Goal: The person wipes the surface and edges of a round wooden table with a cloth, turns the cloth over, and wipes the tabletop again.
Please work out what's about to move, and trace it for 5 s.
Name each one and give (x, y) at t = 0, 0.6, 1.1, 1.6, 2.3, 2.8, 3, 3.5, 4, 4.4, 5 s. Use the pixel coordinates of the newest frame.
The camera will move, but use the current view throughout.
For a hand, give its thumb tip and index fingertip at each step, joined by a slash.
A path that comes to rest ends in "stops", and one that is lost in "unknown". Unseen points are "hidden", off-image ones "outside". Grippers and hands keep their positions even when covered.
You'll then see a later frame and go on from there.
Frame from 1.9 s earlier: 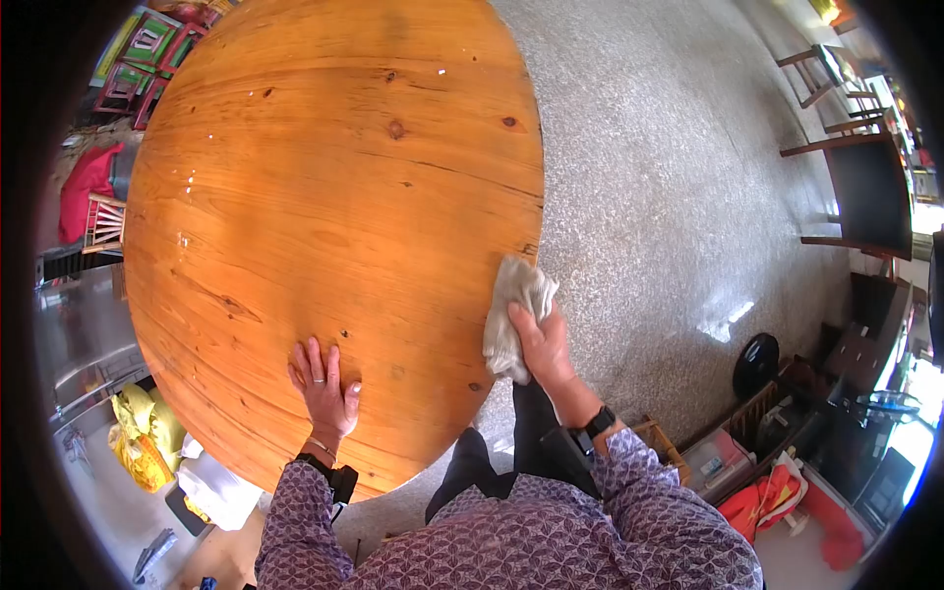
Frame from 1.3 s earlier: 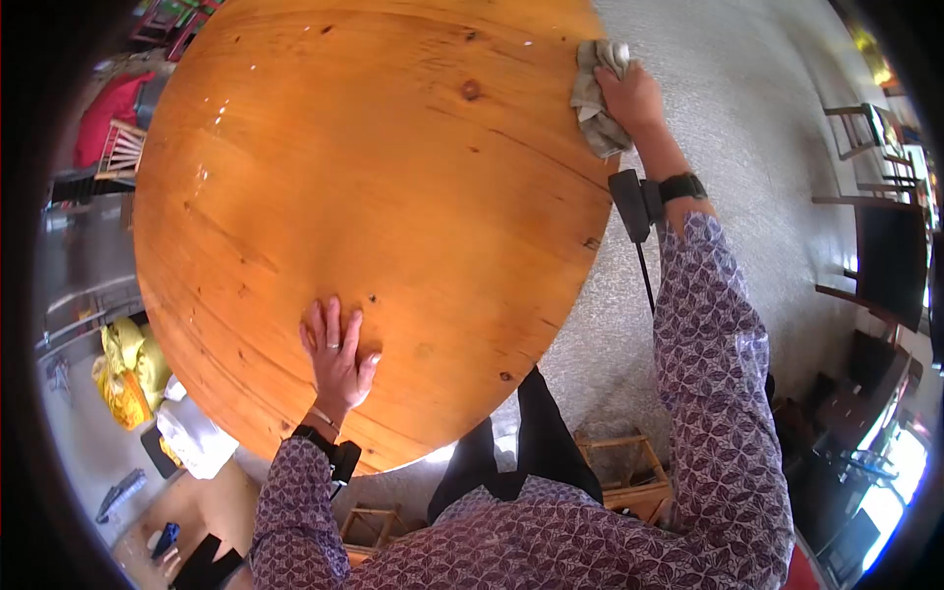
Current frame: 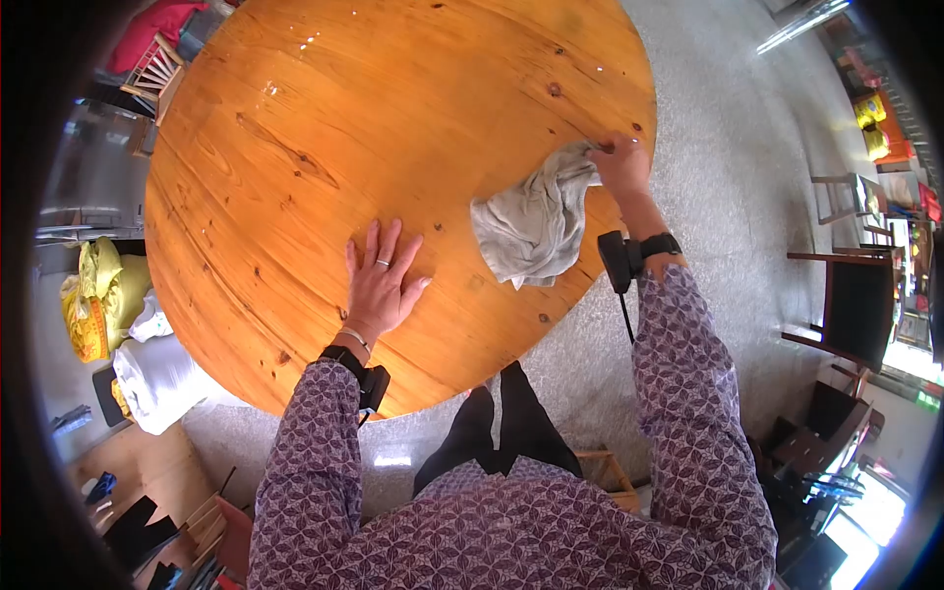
light gray cleaning cloth: (534, 221) (515, 228) (567, 144) (616, 241) (640, 202) (620, 68) (602, 135) (544, 30) (546, 67) (507, 48) (544, 192)
right hand: (591, 153)/(601, 145) (482, 233)/(510, 197) (543, 136)/(573, 113) (605, 228)/(652, 213) (645, 186)/(639, 182) (598, 64)/(608, 38) (584, 145)/(580, 111) (521, 22)/(525, 10) (525, 75)/(529, 43) (486, 55)/(487, 31) (531, 215)/(521, 175)

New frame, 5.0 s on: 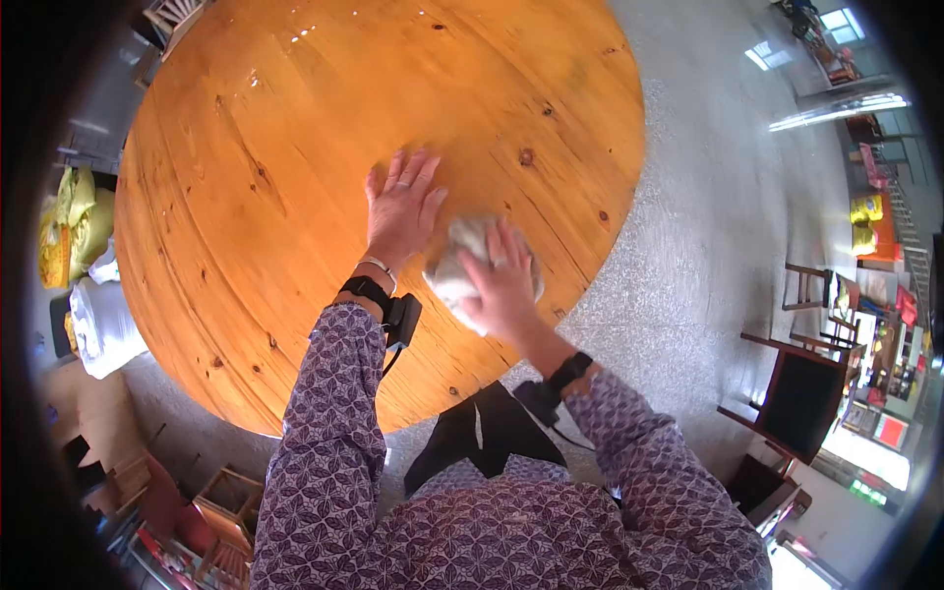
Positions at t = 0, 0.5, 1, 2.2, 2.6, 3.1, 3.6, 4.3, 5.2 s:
light gray cleaning cloth: (481, 273) (633, 170) (598, 267) (630, 185) (639, 150) (628, 225) (626, 177) (633, 193) (638, 133)
left hand: (439, 193)/(432, 159) (445, 199)/(435, 159) (442, 200)/(436, 157) (547, 133)/(536, 102) stops
right hand: (462, 293)/(461, 251) (626, 152)/(649, 150) (605, 252)/(601, 245) (637, 173)/(617, 170) (649, 132)/(629, 132) (631, 220)/(621, 204) (633, 181)/(611, 176) (642, 183)/(628, 174) (650, 117)/(632, 121)

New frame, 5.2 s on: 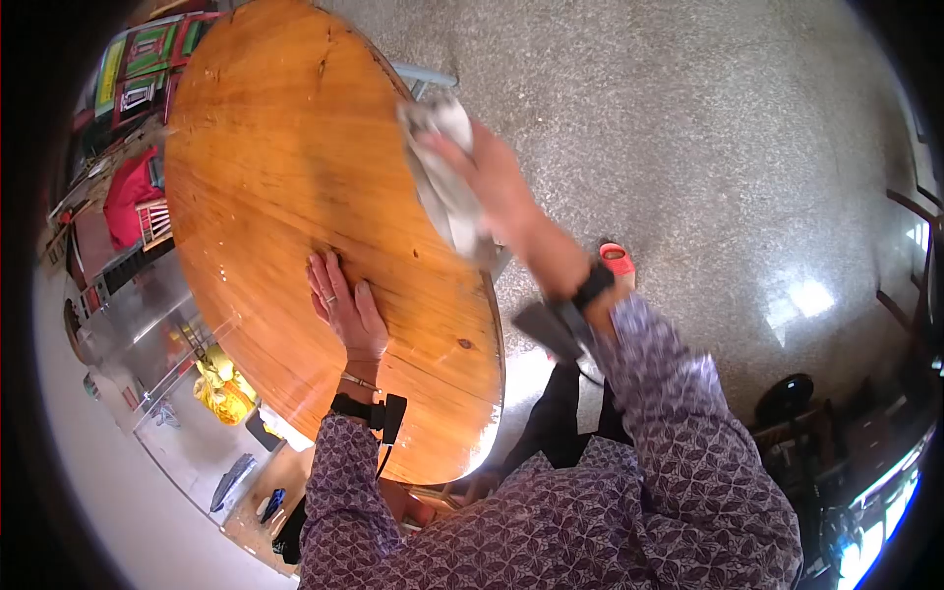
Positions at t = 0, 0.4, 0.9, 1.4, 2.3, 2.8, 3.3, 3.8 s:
light gray cleaning cloth: (443, 170) (496, 317) (416, 124) (485, 268) (384, 93) (400, 78) (329, 20) (416, 128)
right hand: (420, 140)/(435, 135) (481, 340)/(523, 261) (385, 99)/(411, 82) (468, 257)/(497, 206) (360, 106)/(380, 34) (384, 67)/(386, 71) (305, 3)/(322, 9) (398, 148)/(430, 81)

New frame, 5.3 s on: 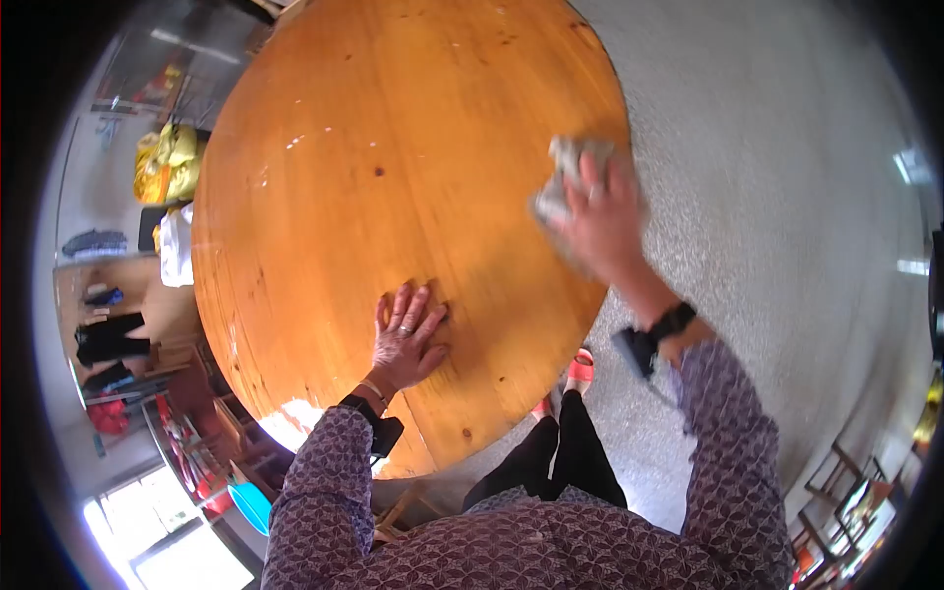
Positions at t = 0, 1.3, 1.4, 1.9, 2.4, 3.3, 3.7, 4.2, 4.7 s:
light gray cleaning cloth: (581, 199) (256, 215) (273, 244) (394, 62) (449, 184) (615, 227) (624, 193) (594, 309) (610, 89)
left hand: (445, 350)/(442, 309) (344, 366)/(326, 346) (343, 366)/(326, 347) (343, 366)/(325, 345) (341, 367)/(321, 343) (487, 255)/(463, 221) (492, 246)/(469, 213) stops
right hand: (553, 213)/(568, 177) (252, 237)/(244, 222) (270, 270)/(258, 256) (378, 73)/(379, 52) (438, 207)/(426, 174) (613, 217)/(616, 200) (635, 179)/(617, 176) (598, 298)/(588, 286) (610, 77)/(602, 84)

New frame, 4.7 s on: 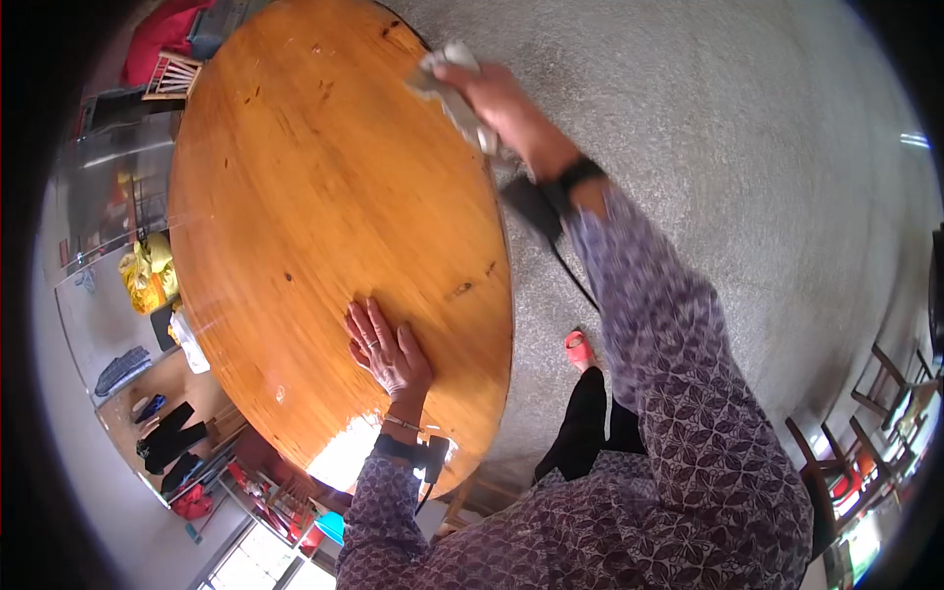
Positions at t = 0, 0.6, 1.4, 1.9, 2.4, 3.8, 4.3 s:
light gray cleaning cloth: (453, 93) (496, 252) (446, 127) (314, 116) (461, 200) (401, 33) (430, 71)
left hand: (404, 325)/(368, 301) (403, 329)/(367, 303) (407, 329)/(370, 302) (407, 330)/(372, 302) (405, 326)/(367, 302) (356, 88)/(320, 90) (352, 85)/(317, 89)
right hand: (442, 82)/(445, 88) (495, 242)/(502, 223) (444, 158)/(440, 88) (293, 156)/(286, 140) (474, 247)/(457, 182) (398, 37)/(403, 20) (416, 65)/(424, 57)

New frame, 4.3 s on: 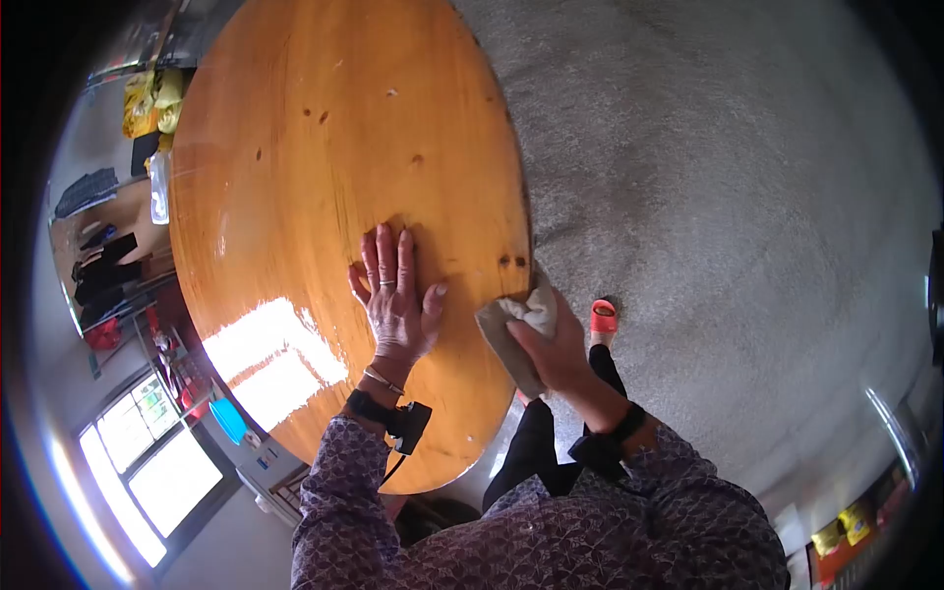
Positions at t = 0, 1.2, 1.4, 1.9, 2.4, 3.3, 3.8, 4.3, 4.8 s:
light gray cleaning cloth: (518, 335) (490, 121) (502, 142) (510, 209) (477, 95) (494, 127) outside (497, 116) outside
right hand: (511, 325)/(527, 278) (475, 93)/(489, 89) (491, 120)/(497, 105) (503, 181)/(510, 164) (467, 84)/(475, 78) (495, 132)/(499, 103) outside (481, 99)/(488, 91) outside

